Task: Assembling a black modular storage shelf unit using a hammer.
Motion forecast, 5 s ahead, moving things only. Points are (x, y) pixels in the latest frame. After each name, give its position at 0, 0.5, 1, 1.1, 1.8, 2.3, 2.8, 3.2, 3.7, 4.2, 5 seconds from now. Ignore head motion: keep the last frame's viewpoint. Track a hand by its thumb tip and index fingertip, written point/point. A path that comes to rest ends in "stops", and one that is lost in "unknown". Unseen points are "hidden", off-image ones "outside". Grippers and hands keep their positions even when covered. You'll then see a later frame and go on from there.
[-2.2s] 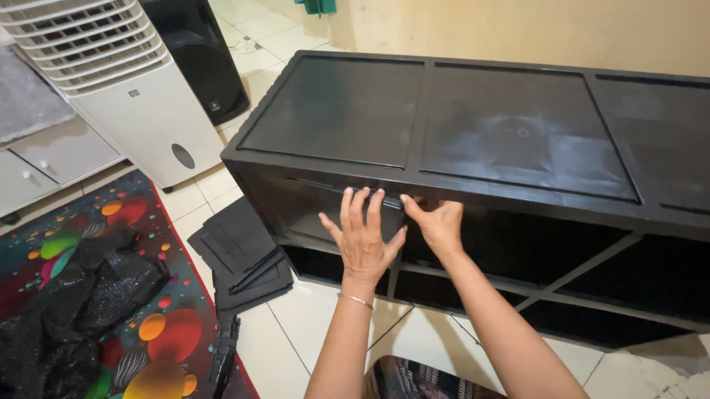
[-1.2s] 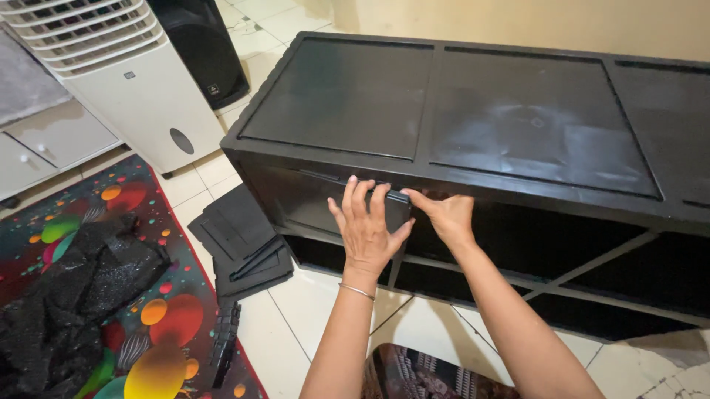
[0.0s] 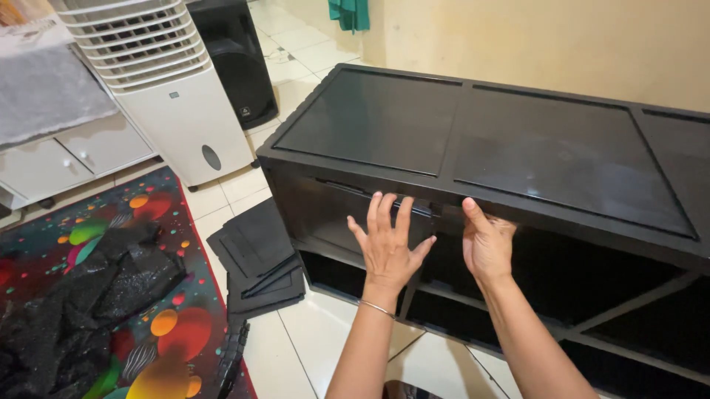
black plastic door panel: (357, 222) (351, 210) (342, 206) (342, 207) (344, 212) (349, 220) (344, 221) (351, 224) (319, 240) (294, 255) (340, 242)
left hand: (432, 239)/(408, 196) (420, 232)/(420, 199) (411, 227)/(412, 194) (412, 229)/(412, 195) (412, 233)/(405, 195) (406, 214)/(360, 184) (382, 194)/(363, 191) (376, 205)/(370, 204) (351, 227)/(340, 224) (315, 244)/(302, 244) (256, 202)/(248, 201)
right hand: (469, 203)/(482, 186) (455, 205)/(463, 189) (415, 202)/(423, 191) (419, 203)/(424, 193) (421, 208)/(427, 195) (425, 205)/(436, 189) (419, 204)/(432, 184) (420, 204)/(437, 184) (420, 202)/(438, 180) (413, 203)/(429, 193) (408, 261)/(418, 257)

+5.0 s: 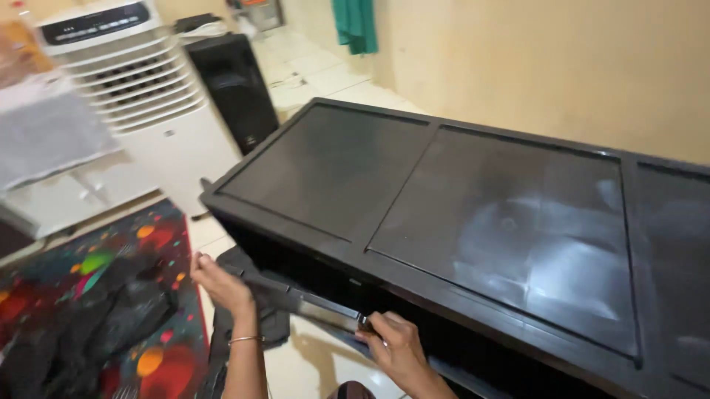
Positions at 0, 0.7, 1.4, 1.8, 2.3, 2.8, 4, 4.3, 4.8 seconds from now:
black plastic door panel: (291, 305) (277, 287) (275, 286) (278, 282) (283, 283) (283, 283) (282, 273) (285, 273) (277, 271)
left hand: (207, 259)/(204, 255) (190, 240)/(203, 244) (184, 243)/(199, 235) (223, 240)/(220, 222) (227, 240)/(225, 224) (227, 233)/(224, 218) (231, 230)/(227, 215) (235, 226)/(230, 211) (233, 220)/(229, 209)
right hand: (361, 332)/(373, 328) (359, 330)/(367, 324) (366, 326)/(375, 334) (342, 301)/(355, 293) (356, 302)/(368, 311) (354, 296)/(366, 306) (355, 292)/(362, 302) (356, 289)/(363, 298) (317, 298)/(340, 291)

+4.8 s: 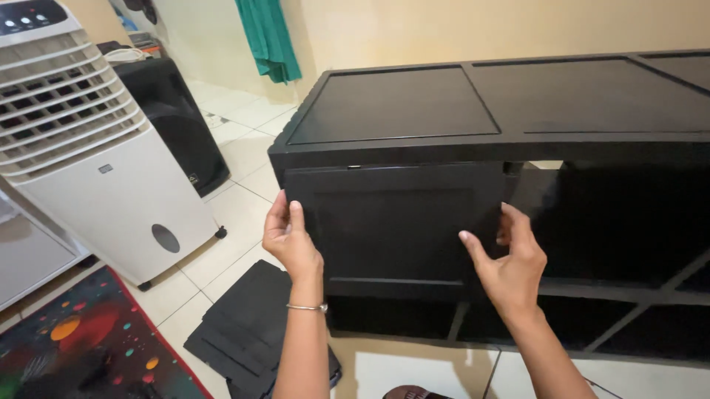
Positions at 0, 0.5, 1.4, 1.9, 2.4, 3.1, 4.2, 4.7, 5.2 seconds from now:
black plastic door panel: (390, 233) (392, 228) (390, 227) (386, 230) (390, 233) (394, 233) (404, 243) (398, 242) (394, 245)
left hand: (295, 204)/(282, 194) (295, 203)/(281, 193) (294, 202)/(281, 192) (297, 207)/(286, 196) (291, 210)/(284, 200) (318, 256)/(289, 270) (360, 268)/(338, 271) (358, 269)/(333, 276) (322, 180)/(253, 179)
right hand: (468, 232)/(503, 206) (493, 220)/(512, 168) (493, 216)/(525, 191) (483, 232)/(508, 215) (466, 234)/(520, 206) (432, 202)/(442, 185) (406, 206)/(407, 194) (391, 201)/(390, 190) (388, 197)/(385, 186)

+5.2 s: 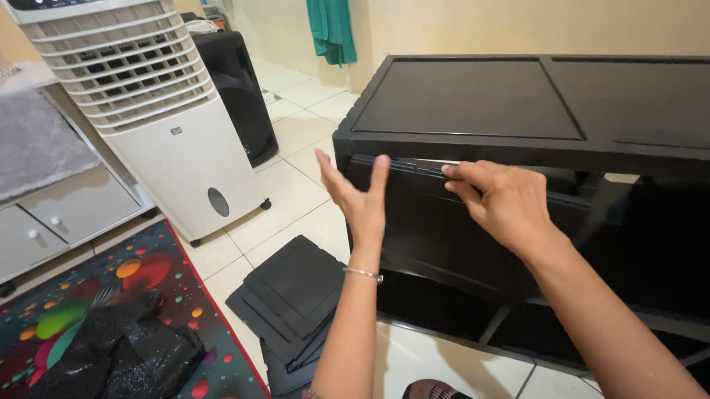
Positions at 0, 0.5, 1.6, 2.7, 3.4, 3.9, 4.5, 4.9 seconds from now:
black plastic door panel: (449, 233) (446, 226) (446, 216) (449, 227) (458, 232) (460, 229) stops
left hand: (385, 159)/(316, 152) (396, 157)/(329, 145) (400, 157)/(333, 144) (395, 162)/(330, 150) (398, 160)/(333, 148) (378, 157)/(337, 142) (381, 157)/(341, 139) (385, 157)/(343, 138)
right hand: (450, 184)/(448, 172) (464, 177)/(470, 168) (474, 162)/(465, 130) (560, 201)/(579, 181) (568, 182)/(585, 176) (565, 183)/(580, 178) (564, 185)/(581, 174) (559, 180)/(571, 180)

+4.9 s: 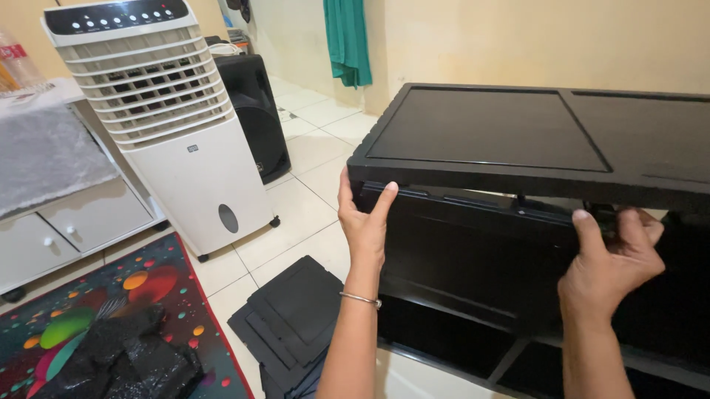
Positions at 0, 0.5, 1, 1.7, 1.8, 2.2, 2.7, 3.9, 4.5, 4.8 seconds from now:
black plastic door panel: (473, 262) (463, 258) (482, 263) (536, 277) (540, 276) (541, 274) (540, 276) (522, 272) (518, 263) (517, 260)
left hand: (395, 186)/(354, 164) (394, 184)/(354, 168) (406, 190)/(361, 177) (460, 207)/(404, 193) (460, 207)/(405, 193) (463, 205)/(405, 191) (462, 205)/(407, 188) (461, 204)/(407, 189) (464, 203)/(424, 163) (472, 201)/(421, 162)
right hand: (574, 216)/(588, 217) (583, 220)/(596, 227) (606, 220)/(615, 235) (691, 207)/outside (674, 202)/(698, 185) (661, 204)/(668, 178) (547, 218)/(538, 182) (534, 202)/(531, 166) (529, 196)/(530, 161) (527, 198)/(529, 163)

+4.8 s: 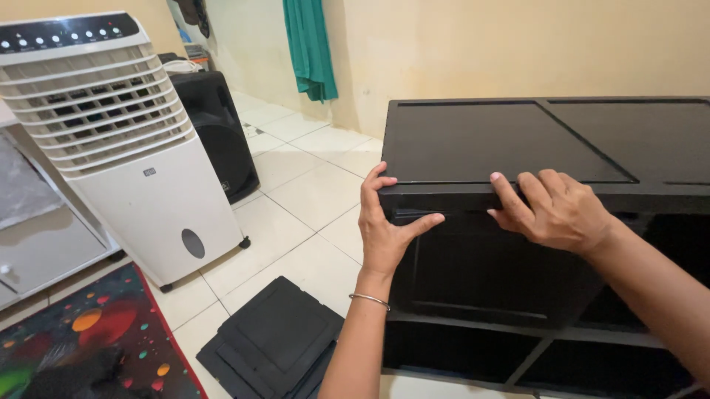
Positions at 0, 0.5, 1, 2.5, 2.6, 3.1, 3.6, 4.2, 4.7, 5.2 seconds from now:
black plastic door panel: (490, 273) (495, 272) (497, 271) (504, 271) (504, 270) (502, 272) (507, 276) (498, 265) stops
left hand: (444, 215)/(391, 179) (406, 219)/(394, 183) (409, 215)/(396, 181) (405, 238)/(402, 214) (405, 234)/(404, 212) (394, 194)/(362, 163) (422, 219)/(422, 189) (402, 207)/(374, 170) (397, 209)/(375, 171) (402, 307)/(391, 301)
right hand: (495, 209)/(494, 176) (497, 207)/(498, 176) (494, 205)/(499, 175) (492, 207)/(506, 181) (494, 204)/(507, 180) (492, 205)/(510, 184) (539, 212)/(570, 163) (566, 263)/(615, 254) (571, 274)/(622, 251) (580, 269)/(619, 260)

